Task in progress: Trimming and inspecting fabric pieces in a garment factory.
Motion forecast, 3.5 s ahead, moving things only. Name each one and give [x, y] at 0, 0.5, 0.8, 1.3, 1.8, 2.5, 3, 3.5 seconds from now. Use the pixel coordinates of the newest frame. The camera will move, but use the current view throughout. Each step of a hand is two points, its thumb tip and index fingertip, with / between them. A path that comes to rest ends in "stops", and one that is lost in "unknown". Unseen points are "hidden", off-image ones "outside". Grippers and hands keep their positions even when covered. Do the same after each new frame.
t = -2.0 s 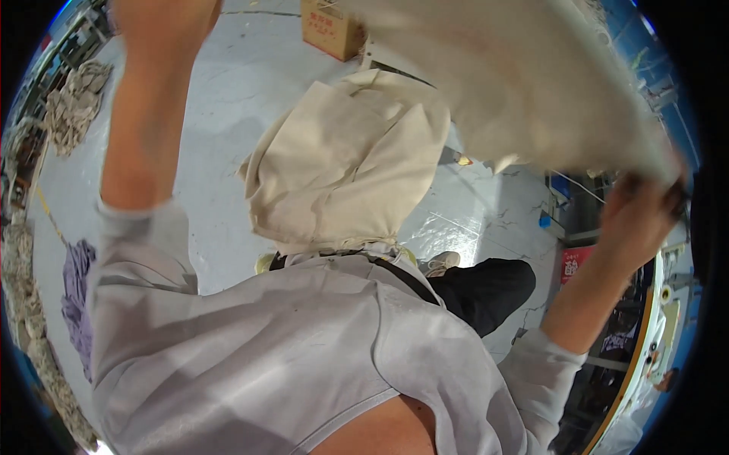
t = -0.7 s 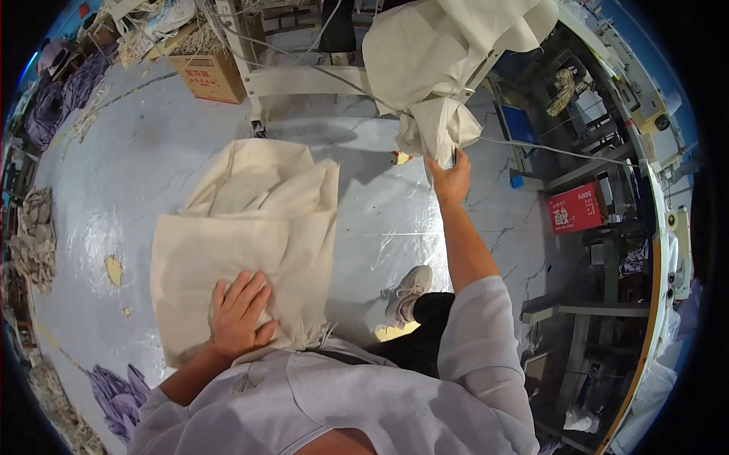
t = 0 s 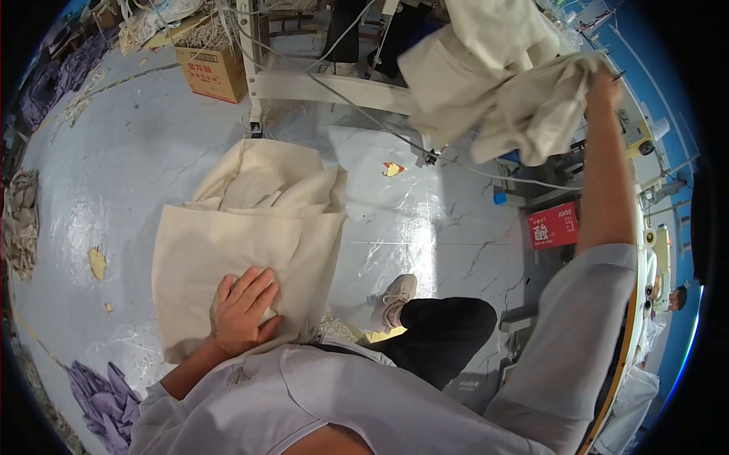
small black thread snips: [616, 77] [658, 248] [609, 421] [435, 404] [409, 234] [393, 228] [450, 242] [509, 324]
cream fabric piece: [538, 108] [673, 283] [505, 390] [422, 351] [390, 335] [371, 318] [373, 316] [416, 283]
cream fabric piece: [450, 80] [604, 173] [472, 271] [402, 179] [396, 153] [383, 152] [371, 85] [371, 85]
left hand: [278, 317]/[272, 288] [277, 328]/[273, 295] [375, 345]/[391, 310] [445, 252]/[454, 254] [386, 237]/[396, 243] [384, 239]/[393, 246] [379, 223]/[389, 231] [427, 161]/[436, 168]

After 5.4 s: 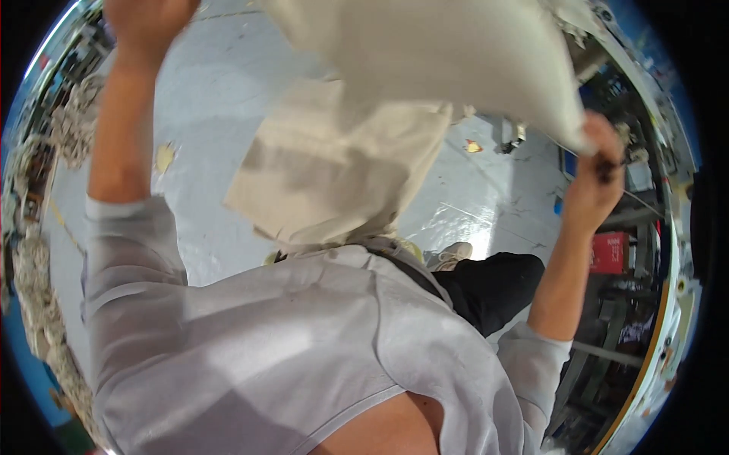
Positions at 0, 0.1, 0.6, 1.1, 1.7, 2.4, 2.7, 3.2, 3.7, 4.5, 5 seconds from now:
small black thread snips: [604, 168] [501, 212] [458, 228] [416, 241] [423, 230] [462, 204] [468, 204] [577, 194] hidden hidden [493, 144]
cream fabric piece: [439, 51] [339, 89] [315, 155] [321, 158] [359, 128] [373, 105] stops
cream fabric piece: [482, 44] [482, 44] [482, 44] [482, 44] [482, 44] [482, 58] [501, 63] [557, 113] [620, 166] [453, 195] [459, 182]
cream fabric piece: hidden hidden hidden hidden hidden outside outside hidden hidden [511, 109] [476, 78]
left hand: outside [201, 93]/[214, 80] [224, 205]/[229, 195] [217, 159]/[219, 157] [322, 165]/[325, 123] [464, 59]/[452, 38] [498, 54]/[500, 56] [591, 26]/[597, 33] [520, 122]/[513, 106] [488, 141]/[492, 149] [482, 141]/[486, 150]
right hand: [580, 140]/[586, 129] [485, 202]/[477, 192] [410, 230]/[401, 225] [398, 238]/[398, 217] [400, 231]/[403, 209] [450, 192]/[449, 187] [454, 196]/[459, 188] [567, 165]/[571, 168] unknown

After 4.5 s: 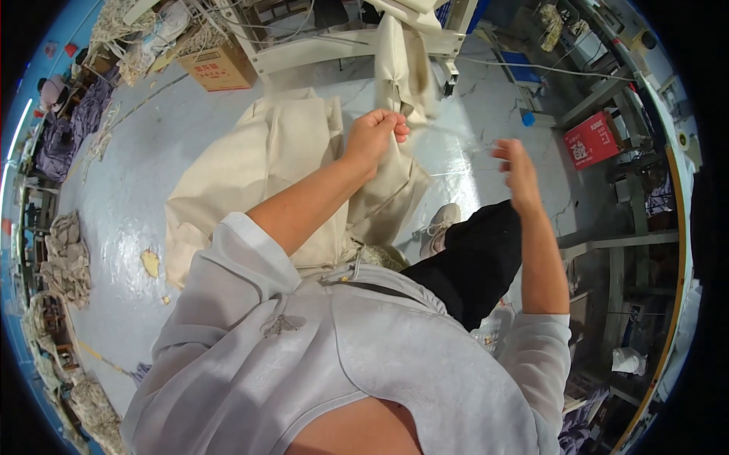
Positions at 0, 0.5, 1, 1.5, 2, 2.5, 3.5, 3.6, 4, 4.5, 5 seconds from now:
small black thread snips: hidden [399, 119] [394, 119] [384, 117] [394, 102] [449, 141] hidden hidden hidden [294, 84] outside
cream fabric piece: [385, 193] [381, 180] [380, 190] [375, 185] [376, 185] [389, 170] outside outside [236, 29] [196, 46] [226, 21]
cream fabric piece: [401, 68] [344, 63] [386, 60] [353, 62] [358, 49] stops
left hand: [394, 117]/[403, 122] [385, 123]/[395, 130] [384, 126]/[392, 131] [380, 130]/[388, 135] [381, 129]/[389, 135] [409, 84]/[417, 90] unknown
right hand: [516, 142]/[497, 145] [402, 112]/[397, 133] [394, 109]/[391, 132] [386, 111]/[389, 133] [397, 104]/[395, 119] [423, 149]/[426, 133] unknown

